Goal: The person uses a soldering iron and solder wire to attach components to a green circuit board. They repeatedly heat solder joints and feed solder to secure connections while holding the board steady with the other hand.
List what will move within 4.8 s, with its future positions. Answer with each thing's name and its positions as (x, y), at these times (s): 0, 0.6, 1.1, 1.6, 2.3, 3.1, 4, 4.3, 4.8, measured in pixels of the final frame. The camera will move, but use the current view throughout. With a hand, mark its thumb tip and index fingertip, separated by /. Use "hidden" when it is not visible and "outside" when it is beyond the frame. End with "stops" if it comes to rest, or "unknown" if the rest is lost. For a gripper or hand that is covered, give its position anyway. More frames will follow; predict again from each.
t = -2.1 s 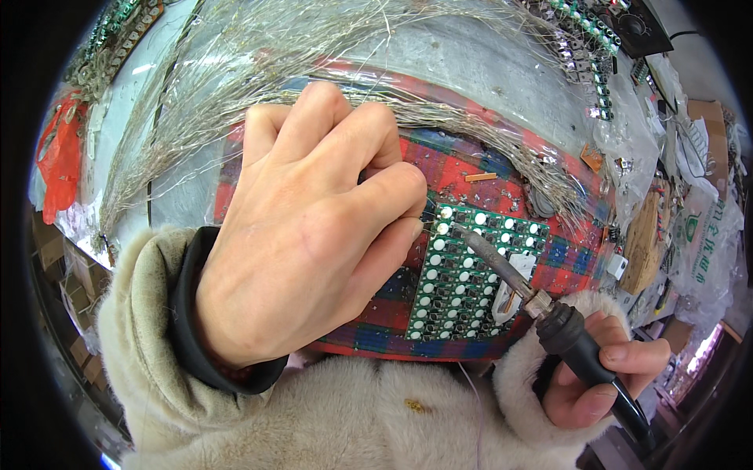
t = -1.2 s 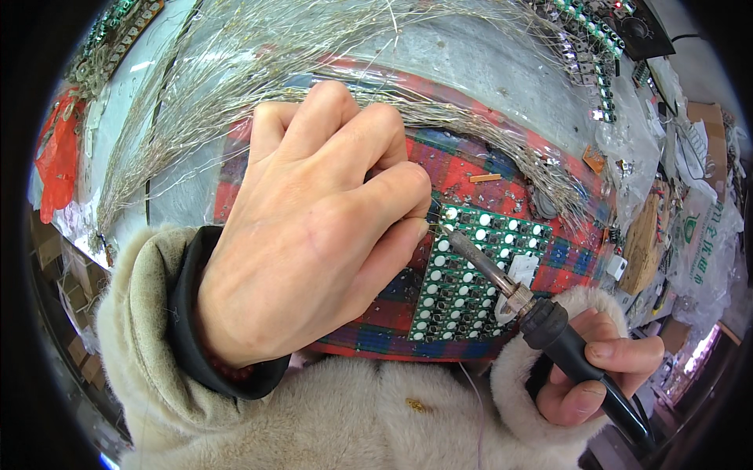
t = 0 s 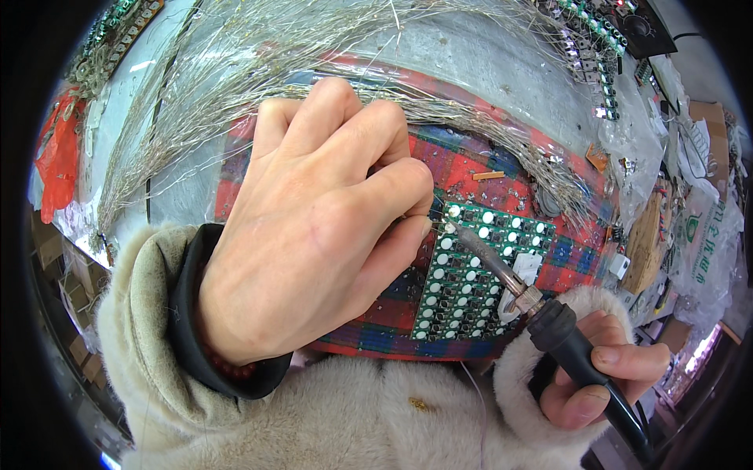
right hand: (588, 405)/(614, 346) (581, 406)/(616, 348) (590, 407)/(620, 346) (591, 405)/(617, 344) (591, 405)/(614, 349) (572, 414)/(607, 357) stops

